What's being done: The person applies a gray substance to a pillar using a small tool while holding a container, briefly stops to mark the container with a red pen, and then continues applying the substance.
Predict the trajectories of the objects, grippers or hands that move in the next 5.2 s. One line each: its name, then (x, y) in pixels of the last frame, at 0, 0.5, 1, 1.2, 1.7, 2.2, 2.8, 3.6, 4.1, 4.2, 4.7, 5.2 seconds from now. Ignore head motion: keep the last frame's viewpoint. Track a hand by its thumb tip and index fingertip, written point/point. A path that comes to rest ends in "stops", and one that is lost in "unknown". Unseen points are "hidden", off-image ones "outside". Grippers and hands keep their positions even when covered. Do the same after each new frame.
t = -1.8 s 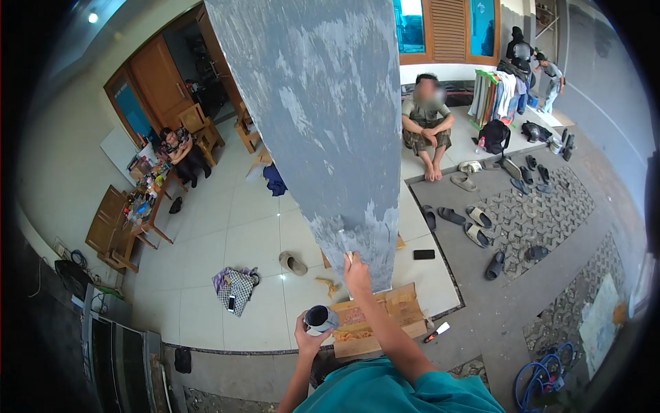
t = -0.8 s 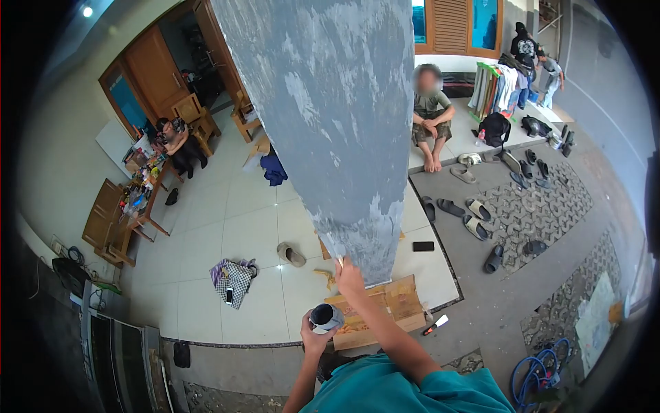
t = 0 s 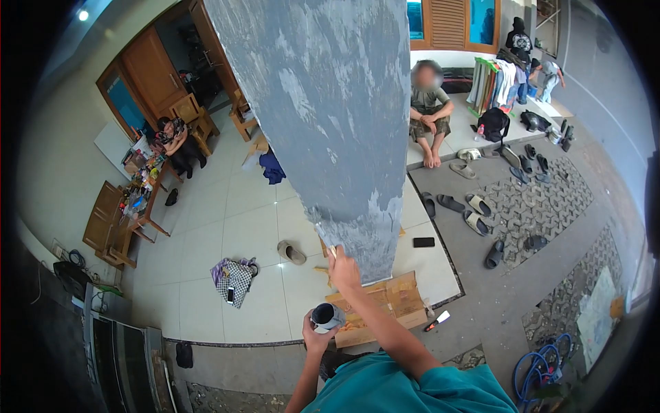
gray paint container: (327, 317) (329, 317) (326, 317) (327, 319) (330, 321) (332, 322) (326, 320) (330, 317) (343, 313) (344, 313) (334, 317) (340, 319)
small paintbrush with red-tipped handle: (329, 244) (327, 244) (324, 248) (321, 240) (326, 244) (336, 260) (329, 256) (351, 269) (386, 240) (383, 227) (382, 232) (387, 235)
left hand: (339, 326)/(317, 310) (341, 326)/(320, 310) (339, 327)/(317, 312) (339, 328)/(317, 312) (342, 330)/(320, 315) (344, 331)/(322, 316) (338, 329)/(315, 313) (342, 327)/(320, 309) (354, 322)/(333, 305) (354, 322)/(334, 305) (345, 325)/(324, 308) (351, 328)/(330, 311)
right hand: (328, 252)/(337, 253) (329, 256)/(337, 255) (325, 259)/(333, 259) (322, 252)/(330, 252) (328, 254)/(336, 255) (339, 268)/(345, 268) (333, 269)/(339, 267) (352, 276)/(358, 276) (379, 247)/(383, 251) (376, 234)/(381, 236) (376, 239)/(380, 242) (382, 243)/(386, 245)

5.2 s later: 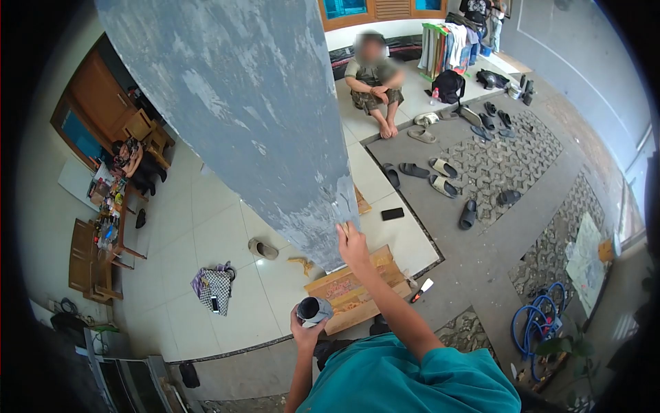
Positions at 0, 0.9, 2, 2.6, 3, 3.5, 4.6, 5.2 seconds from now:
gray paint container: (313, 311) (312, 309) (308, 315) (304, 311) (300, 309) (297, 315) (298, 313) (312, 301)
small paintbrush with red-tipped handle: (341, 217) (340, 219) (335, 234) (305, 246) (312, 252) (306, 245) (293, 244) (371, 264)
left hand: (327, 319)/(302, 304) (325, 317)/(301, 302) (321, 322)/(296, 309) (317, 318)/(293, 306) (312, 316)/(289, 304) (310, 321)/(286, 310) (311, 320)/(288, 309) (324, 310)/(302, 293)
right hand: (337, 227)/(343, 228) (338, 229)/(346, 234) (333, 244)/(341, 248) (305, 256)/(312, 256) (310, 261)/(318, 261) (304, 256)/(312, 255) (291, 251)/(299, 248) (375, 273)/(376, 262)

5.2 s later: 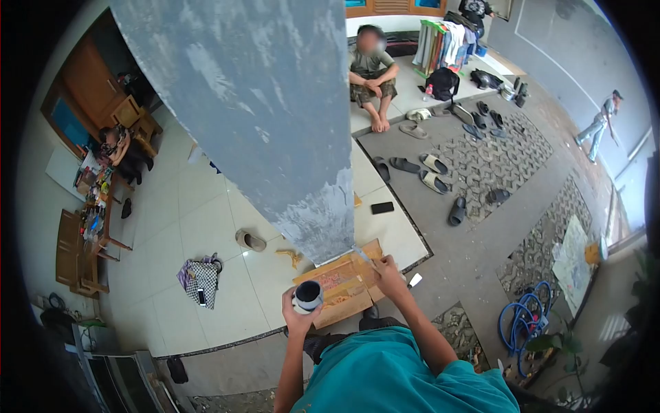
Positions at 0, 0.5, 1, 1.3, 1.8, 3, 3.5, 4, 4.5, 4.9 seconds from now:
gray paint container: (307, 296) (323, 276) (326, 272) (325, 269) (330, 268) (323, 245) (314, 236) (321, 260) (314, 290) (313, 296)
small paintbrush with red-tipped handle: (367, 259) (395, 258) (368, 262) (359, 265) (357, 265) (385, 234) (354, 246) (340, 218) (338, 211) (344, 219)
left hand: (320, 306)/(297, 289) (319, 292)/(318, 264) (318, 290)/(325, 259) (314, 290)/(325, 256) (318, 287)/(331, 254) (325, 261)/(319, 231) (322, 249)/(304, 226) (330, 271)/(308, 252) (324, 300)/(304, 283) (323, 305)/(302, 290)
right hand: (372, 268)/(372, 257) (402, 259)/(409, 253) (370, 266)/(376, 257) (355, 270)/(361, 260) (351, 273)/(356, 262) (393, 223)/(391, 227) (355, 247)/(352, 247) (341, 228)/(347, 224) (337, 222)/(343, 221) (344, 229)/(349, 230)

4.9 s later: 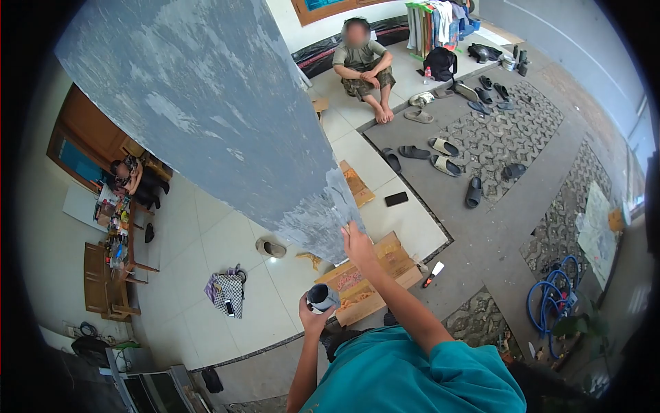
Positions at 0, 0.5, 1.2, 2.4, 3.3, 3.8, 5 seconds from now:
small paintbrush with red-tipped handle: (342, 219) (350, 211) (346, 198) (363, 204) (360, 212) (366, 218) (361, 206)
right hand: (343, 229)/(349, 229) (352, 223)/(360, 221) (346, 205)/(355, 204) (363, 211)/(370, 211) (361, 218)/(368, 219) (365, 224)/(373, 224) (361, 213)/(368, 213)

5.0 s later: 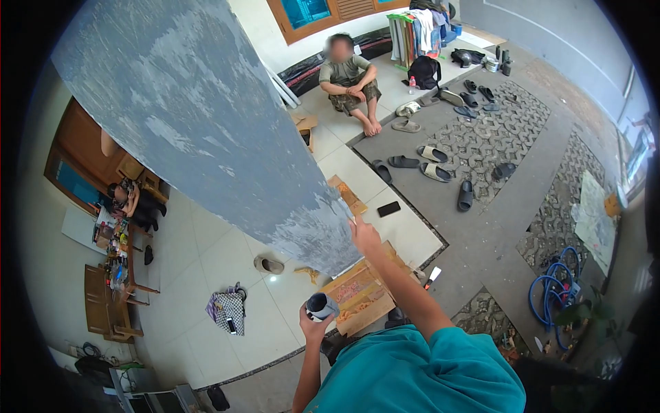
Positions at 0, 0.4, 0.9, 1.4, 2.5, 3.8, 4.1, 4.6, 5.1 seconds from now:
gray paint container: (322, 307) (322, 307) (320, 308) (320, 308) (314, 305) (302, 322) (300, 325) (301, 318) (302, 310)
small paintbrush with red-tipped handle: (350, 215) (347, 211) (340, 223) (345, 236) (339, 249) (315, 238) (311, 236) (320, 241) (322, 254)
left hand: (333, 315)/(311, 302) (334, 315)/(311, 303) (331, 314)/(308, 303) (332, 315)/(309, 304) (326, 312)/(302, 302) (316, 327)/(291, 321) (313, 329)/(289, 323) (314, 322)/(288, 315) (315, 315)/(289, 306)
right hand: (349, 222)/(357, 221) (346, 219)/(353, 218) (339, 229)/(347, 227) (345, 243)/(352, 242) (341, 255)/(350, 254) (312, 245)/(319, 245) (310, 245)/(316, 245) (318, 246)/(326, 249) (321, 260)/(328, 260)

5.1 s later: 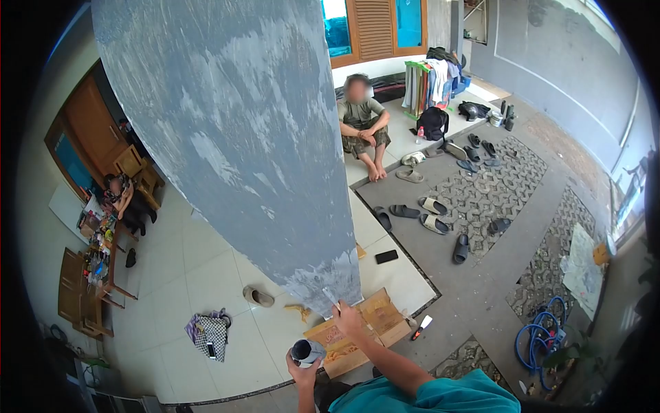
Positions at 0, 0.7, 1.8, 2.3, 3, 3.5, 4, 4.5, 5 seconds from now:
gray paint container: (307, 352) (304, 359) (303, 364) (301, 367) (303, 364) stops
small paintbrush with red-tipped handle: (333, 300) (317, 291) (304, 306) (296, 304) (300, 297) (302, 303) (310, 306) (307, 306) (313, 297)
left hand: (321, 358)/(294, 348) (318, 365)/(292, 355) (316, 369)/(290, 361) (314, 371)/(290, 364) (316, 370)/(290, 362) stops
right hand: (332, 306)/(338, 307) (315, 298)/(320, 296) (306, 314)/(310, 316) (296, 308)/(300, 307) (301, 303)/(306, 300) (300, 309)/(306, 306) (311, 313)/(317, 312) (307, 313)/(311, 309) (310, 304)/(315, 299)

